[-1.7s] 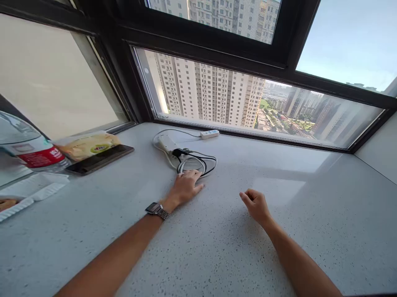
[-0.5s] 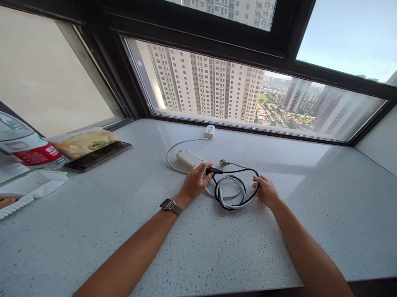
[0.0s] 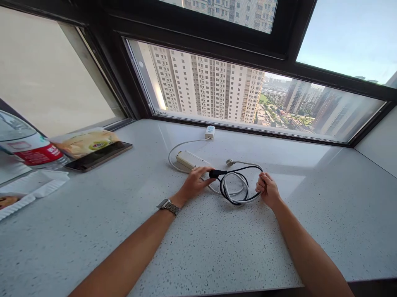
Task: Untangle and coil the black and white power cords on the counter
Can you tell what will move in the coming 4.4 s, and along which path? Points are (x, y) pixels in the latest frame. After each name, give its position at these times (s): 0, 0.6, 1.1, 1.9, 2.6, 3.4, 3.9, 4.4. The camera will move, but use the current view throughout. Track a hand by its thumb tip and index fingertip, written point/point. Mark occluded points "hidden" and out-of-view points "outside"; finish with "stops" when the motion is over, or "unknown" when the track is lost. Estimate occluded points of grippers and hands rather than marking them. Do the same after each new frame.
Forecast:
black power cord with cream power strip: (223, 172) (237, 182) (239, 180) (238, 187) (239, 190) (239, 190) (240, 188) (238, 185)
left hand: (216, 177)/(215, 170) (238, 194)/(235, 181) (228, 189)/(231, 177) (221, 184)/(224, 169) (224, 180)/(221, 173) (220, 183)/(213, 185) (229, 188)/(221, 182) (229, 185)/(222, 180)
right hand: (262, 172)/(260, 177) (268, 172)/(269, 185) (279, 167)/(270, 174) (277, 169)/(270, 174) (284, 170)/(281, 168) (302, 171)/(303, 182) (313, 167)/(307, 184) (310, 148)/(299, 164)

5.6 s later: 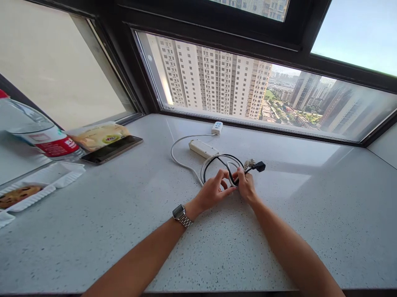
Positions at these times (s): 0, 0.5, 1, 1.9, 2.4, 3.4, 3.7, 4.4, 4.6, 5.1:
black power cord with cream power strip: (230, 167) (228, 169) (225, 156) (220, 167) (254, 180) (255, 164) (259, 163) stops
white power cord with small white socket: (206, 171) (207, 175) (215, 179) (200, 177) (231, 178) (227, 161) (229, 164) stops
left hand: (236, 188)/(228, 180) (231, 179)/(229, 177) (212, 169)/(209, 175) (323, 128)/(300, 143) (358, 239)/(338, 221) (240, 165)/(235, 159) (215, 167)/(213, 159) (213, 171)/(212, 167) (212, 171)/(212, 169) (217, 170)/(210, 171)
right hand: (239, 166)/(232, 180) (245, 165)/(242, 183) (257, 158)/(257, 172) (221, 192)/(222, 185) (281, 188)/(280, 173) (301, 183)/(300, 179) (329, 187)/(329, 188) (332, 189)/(333, 195) (342, 178)/(343, 181) (307, 183)/(311, 179)

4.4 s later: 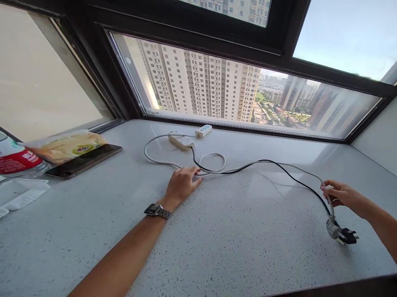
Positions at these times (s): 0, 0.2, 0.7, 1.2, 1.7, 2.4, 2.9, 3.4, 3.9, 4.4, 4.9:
black power cord with cream power strip: (248, 165) (248, 165) (250, 166) (250, 170) (248, 170) (244, 172) (244, 172) (244, 172) (246, 174) (270, 182) (294, 190)
white power cord with small white socket: (220, 169) (221, 169) (221, 170) (221, 173) (221, 174) (224, 170) (225, 179) (222, 181) (223, 182) (213, 173) (204, 160)
left hand: (202, 177)/(201, 172) (201, 178)/(201, 175) (206, 176)/(198, 177) (204, 174)/(199, 177) (205, 178)/(200, 178) (207, 174)/(202, 175) (211, 188)/(206, 187) (212, 187)/(201, 187) (215, 185)/(208, 178) (207, 171)/(199, 180) unknown
right hand: (320, 187)/(321, 192) (329, 175)/(330, 178) (297, 182)/(301, 178) (316, 176)/(320, 179) (299, 159)/(300, 156) (310, 189)/(309, 184) (325, 156)/(320, 157) (272, 165)/(277, 152) (278, 177)/(279, 177) unknown

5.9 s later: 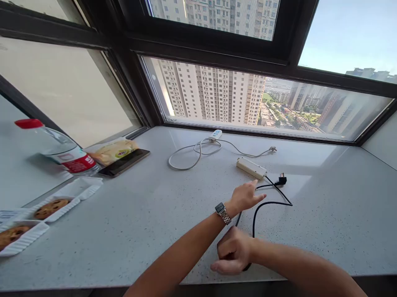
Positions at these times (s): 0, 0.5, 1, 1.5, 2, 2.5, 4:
black power cord with cream power strip: (270, 198) (273, 200) (267, 177) (271, 180) (273, 176) (260, 186) (248, 176)
left hand: (266, 195)/(259, 187) (277, 188)/(275, 185) (226, 142)/(230, 150) (233, 180)/(231, 183) (234, 182)/(233, 182) (211, 169)/(209, 172) (249, 183)/(241, 184)
right hand: (209, 276)/(232, 261) outside/(229, 263) (241, 206)/(255, 208) (255, 183)/(260, 188) (254, 203)/(265, 203) (256, 189)/(257, 193) (236, 193)/(237, 191)

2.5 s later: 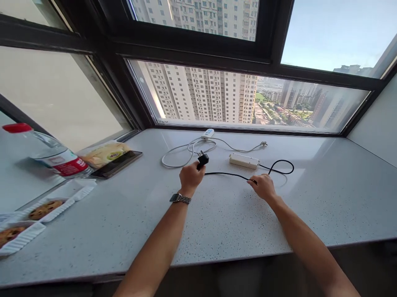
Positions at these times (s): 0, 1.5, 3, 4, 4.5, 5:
black power cord with cream power strip: (251, 177) (239, 170) (244, 177) (232, 182) (236, 180) (230, 186)
left hand: (203, 165)/(202, 168) (240, 174)/(233, 177) (242, 195)/(238, 198) (220, 163)/(218, 173) (225, 169)/(222, 178) (220, 169)/(214, 177)
right hand: (248, 181)/(249, 185) (229, 186)/(230, 184) (243, 181)/(243, 185) (258, 175)/(267, 163) (249, 176)/(256, 165) (241, 180)/(240, 180)

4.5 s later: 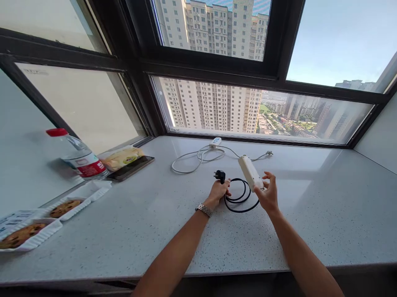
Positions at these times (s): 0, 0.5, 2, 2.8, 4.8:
black power cord with cream power strip: (244, 188) (238, 193) (313, 180) (341, 185) (341, 185)
white power cord with small white socket: (208, 154) (208, 154) (208, 154) (208, 154) (224, 186)
left hand: (231, 177)/(228, 186) (226, 178)/(220, 185) (234, 182)/(233, 191) (247, 165)/(246, 159) (151, 153)/(157, 170)
right hand: (255, 185)/(263, 174) (248, 188)/(247, 189) (292, 179)/(293, 177) (261, 196)/(270, 205) (258, 184)/(263, 191)

